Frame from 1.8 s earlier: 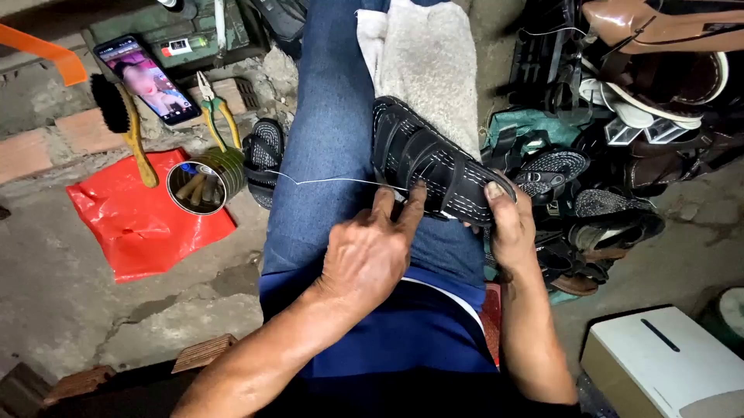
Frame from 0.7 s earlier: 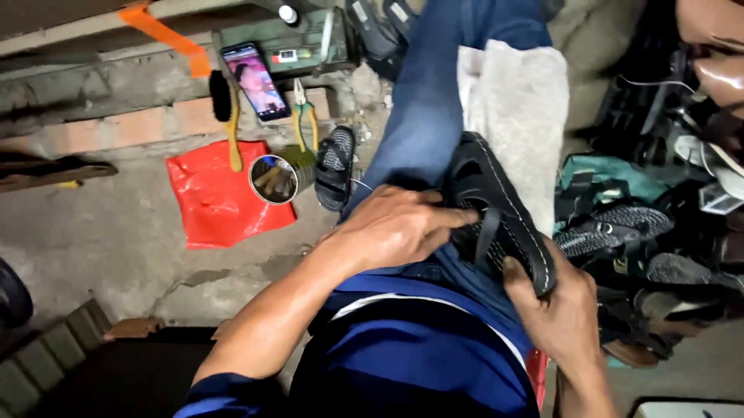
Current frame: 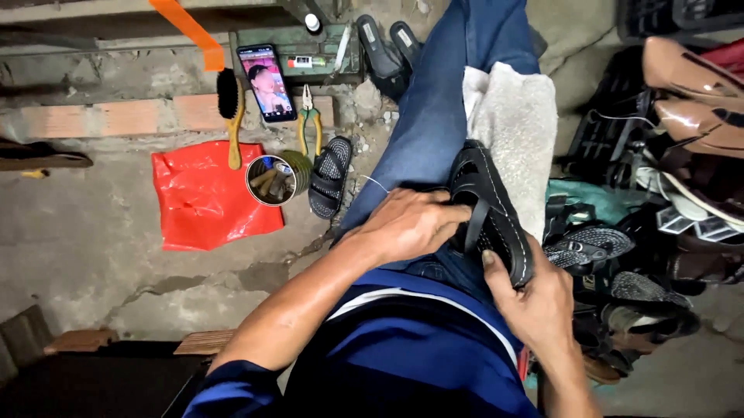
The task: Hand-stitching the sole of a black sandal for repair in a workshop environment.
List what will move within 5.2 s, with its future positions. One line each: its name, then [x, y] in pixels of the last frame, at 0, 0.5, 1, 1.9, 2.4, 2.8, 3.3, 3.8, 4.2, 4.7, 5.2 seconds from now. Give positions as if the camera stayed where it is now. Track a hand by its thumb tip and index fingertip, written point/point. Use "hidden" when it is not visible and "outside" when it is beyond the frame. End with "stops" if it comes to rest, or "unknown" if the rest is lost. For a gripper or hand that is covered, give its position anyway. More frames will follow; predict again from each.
black sandal with white stitching: [488, 212] [483, 280] [509, 307] [560, 309] [491, 236] [484, 208] [475, 209] [486, 211] [476, 209] [464, 211] [469, 212]
stitching awl: hidden hidden hidden hidden hidden hidden [426, 202] [440, 206] hidden hidden hidden
white thread: [374, 182] [374, 182] [374, 182] hidden hidden hidden hidden [503, 223] [501, 235] [497, 251] [506, 216]
left hand: [455, 224]/[469, 220] [453, 288]/[463, 272] [470, 306]/[479, 293] [511, 310]/[531, 290] [454, 233]/[444, 239] [449, 210]/[439, 217] [435, 216]/[438, 134] [450, 212]/[467, 136] [454, 208]/[462, 142] [436, 205]/[458, 145] [451, 197]/[470, 133]
right hand: [490, 258]/[506, 235] [476, 336]/[518, 291] [497, 362]/[545, 319] [545, 355]/[578, 312] [482, 282]/[511, 244] [471, 274]/[517, 221] [508, 229]/[524, 196] [537, 247]/[528, 234] [567, 219]/[578, 186] [529, 261]/[514, 249] [510, 233]/[508, 204]

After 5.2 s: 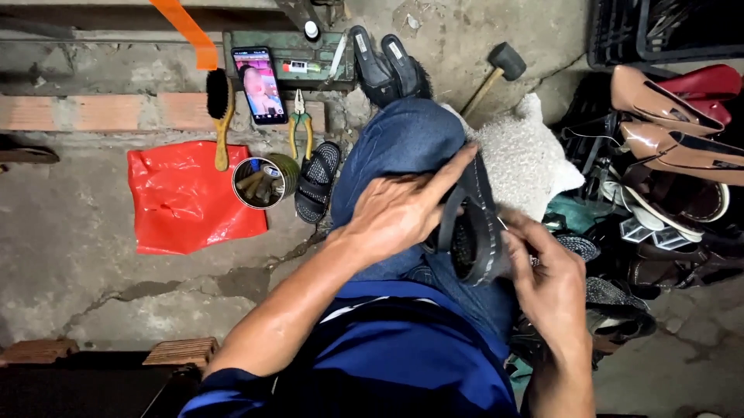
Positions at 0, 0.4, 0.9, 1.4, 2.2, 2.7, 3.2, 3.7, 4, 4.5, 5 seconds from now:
black sandal with white stitching: [471, 218] [467, 207] [470, 211] [470, 211] [482, 218] [487, 218] [490, 219] [467, 221] stops
stitching awl: hidden [417, 205] [376, 212] [432, 220] [457, 235] [458, 222] [421, 236] [297, 237] [382, 242] [420, 239] [418, 248]
white thread: [501, 223] [426, 206] [428, 199] [442, 190] [464, 214] [471, 211] [457, 221] [394, 223] [423, 213] [506, 262] [510, 252]
left hand: [450, 204]/[470, 144] [454, 225]/[404, 155] [394, 215]/[376, 207] [427, 220]/[442, 202] [444, 222]/[439, 233] [446, 216]/[445, 221] [444, 241]/[445, 240] [331, 234]/[317, 251] [404, 233]/[413, 225] [429, 230]/[439, 229] [424, 245]/[445, 221]
right hand: [505, 239]/[502, 212] [498, 233]/[494, 217] [522, 268]/[504, 266] [470, 271]/[516, 206] [478, 284]/[499, 267] [490, 289]/[505, 271] [490, 290]/[499, 266] [588, 248]/[590, 269] [521, 239]/[539, 223] [564, 277]/[538, 296] [515, 312]/[525, 234]

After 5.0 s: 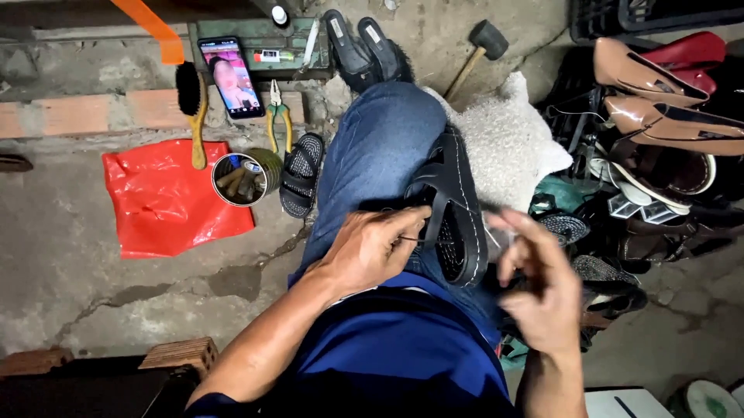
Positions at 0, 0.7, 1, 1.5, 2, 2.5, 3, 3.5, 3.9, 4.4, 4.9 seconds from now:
black sandal with white stitching: [453, 207] [474, 209] [495, 204] [497, 200] [497, 199] [498, 212] [476, 205] [455, 208] [464, 209] [455, 206] [458, 207]
stitching awl: [402, 237] [439, 247] [420, 254] [442, 245] [456, 239] hidden hidden hidden hidden hidden hidden
white thread: [493, 237] [458, 218] [445, 212] [427, 202] [427, 202] hidden hidden hidden [491, 212] [514, 229] [486, 217]
left hand: [409, 234]/[429, 208] [450, 247]/[469, 221] [427, 255]/[448, 231] [451, 264]/[478, 230] [457, 257]/[483, 221] [447, 233]/[477, 218] [437, 219]/[443, 218] [421, 211]/[421, 218] [436, 220]/[427, 220] [428, 222]/[424, 213] [429, 209]/[423, 209]
right hand: [501, 297]/[509, 216] [496, 293]/[492, 247] [541, 254]/[538, 277] [544, 239]/[525, 264] [544, 239]/[527, 263] [510, 265]/[508, 261] [473, 274]/[497, 240] [484, 228]/[481, 221] [497, 219]/[494, 206] [520, 242]/[515, 234] [490, 223]/[483, 205]

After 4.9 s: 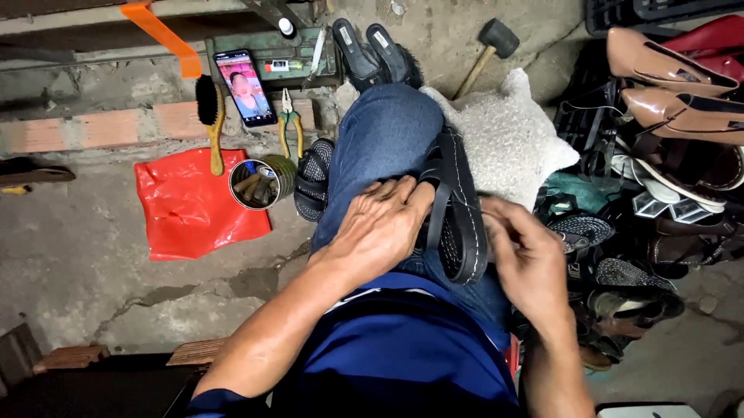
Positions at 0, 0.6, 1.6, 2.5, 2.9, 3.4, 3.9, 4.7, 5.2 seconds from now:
stitching awl: hidden hidden [404, 225] [433, 235] [424, 218] [421, 218] [260, 236] [394, 245] [410, 251]
white thread: [484, 216] hidden [419, 207] [429, 242] [421, 247] [412, 257] [360, 221] [355, 203] [358, 205]
left hand: [423, 208]/[419, 209] [438, 220]/[418, 194] [404, 224]/[413, 201] [428, 226]/[412, 242] [429, 214]/[412, 231] [432, 220]/[426, 232] [297, 235]/[286, 258] [399, 233]/[414, 215] [428, 244]/[440, 237]
right hand: [487, 222]/[480, 203] [475, 232]/[470, 197] [465, 295]/[488, 224] [472, 280]/[498, 281] [454, 283]/[497, 292] [456, 286]/[494, 294] [602, 230]/[604, 249] [558, 287]/[523, 285] [476, 289]/[491, 246]

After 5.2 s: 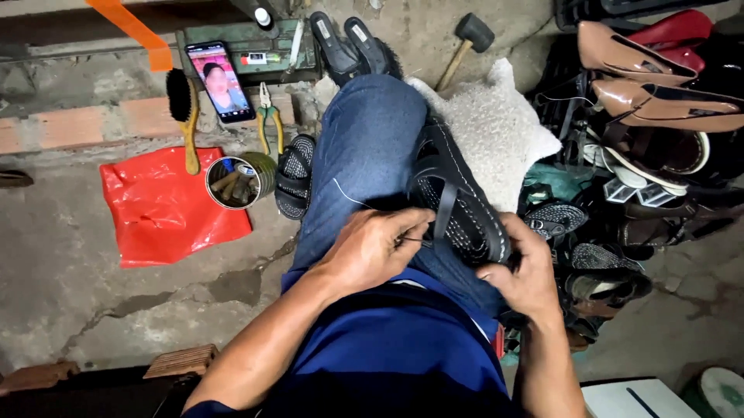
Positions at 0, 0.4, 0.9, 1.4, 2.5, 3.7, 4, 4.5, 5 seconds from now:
black sandal with white stitching: [458, 194] [464, 192] [475, 188] [476, 186] [472, 186] [438, 188] [454, 178] [468, 175] [447, 181]
stitching awl: [402, 239] [399, 225] hidden hidden hidden [408, 190] stops
white thread: [349, 195] [349, 195] [349, 195] hidden hidden [459, 196] [457, 191] [451, 193] [452, 199]
left hand: [420, 231]/[432, 224] [401, 237]/[418, 211] [417, 234]/[443, 205] [418, 230]/[450, 199] [438, 200]/[466, 197] [395, 203]/[425, 144] [421, 190]/[442, 140] [430, 188]/[451, 143] [423, 203]/[426, 145]
right hand: [469, 273]/[480, 232] [497, 254]/[493, 235] [525, 239]/[509, 247] [533, 231]/[505, 233] [474, 231]/[490, 228] [483, 209]/[477, 200] [520, 202]/[506, 208] [486, 195]/[482, 181] [462, 217]/[465, 177]

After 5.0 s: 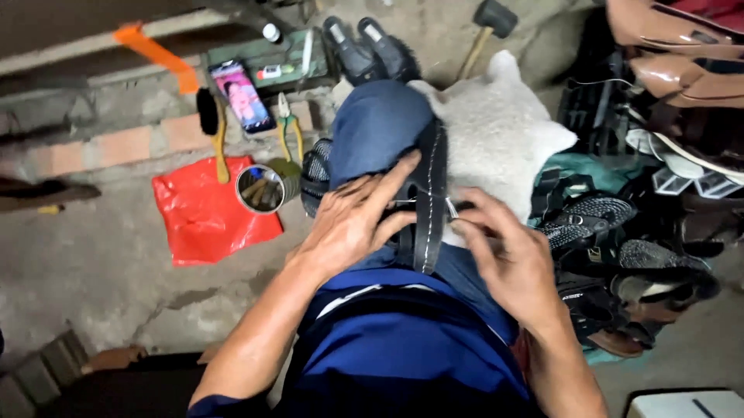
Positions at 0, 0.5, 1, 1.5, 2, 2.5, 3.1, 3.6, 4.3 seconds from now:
black sandal with white stitching: [425, 197] [400, 206] [400, 206] [411, 207] [429, 207] stops
stitching awl: [398, 204] [308, 228] [330, 236] [405, 251] [410, 235] [405, 223] [396, 242] [344, 222] [411, 230]
white thread: [451, 209] [361, 215] [401, 217] [430, 204] [430, 204] [436, 210] [424, 224] [397, 222] [399, 210]
left hand: [417, 216]/[414, 158] [356, 240]/[311, 185] [360, 234]/[353, 230] [404, 230]/[410, 212] [411, 219]/[419, 213] [421, 223]/[427, 219] [421, 240]/[413, 245] [373, 215]/[373, 222] [411, 228]/[411, 224]
right hand: [459, 228]/[458, 188] [447, 215]/[445, 200] [501, 285]/[491, 281] [445, 269]/[464, 207] [464, 260]/[465, 202] [467, 261]/[462, 209] [463, 264]/[458, 210] [459, 264]/[458, 207] [457, 267]/[461, 205]

